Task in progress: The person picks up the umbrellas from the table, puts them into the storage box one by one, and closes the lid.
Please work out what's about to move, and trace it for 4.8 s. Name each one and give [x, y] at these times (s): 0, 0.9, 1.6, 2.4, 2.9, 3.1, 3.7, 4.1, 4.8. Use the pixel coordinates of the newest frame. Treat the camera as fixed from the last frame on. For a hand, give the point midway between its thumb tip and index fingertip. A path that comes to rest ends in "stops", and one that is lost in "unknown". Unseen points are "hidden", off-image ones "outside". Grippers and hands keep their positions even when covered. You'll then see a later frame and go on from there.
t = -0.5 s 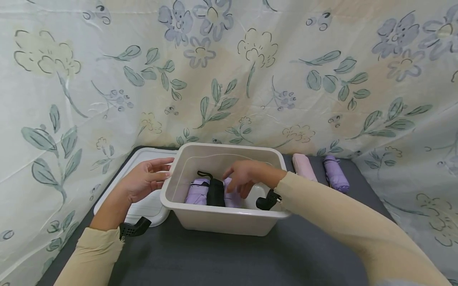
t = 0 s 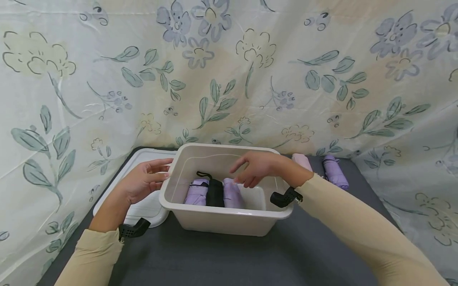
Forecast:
right hand: [234, 178] [269, 162] [302, 148] [327, 152] [336, 157] [336, 159] [335, 163] stops

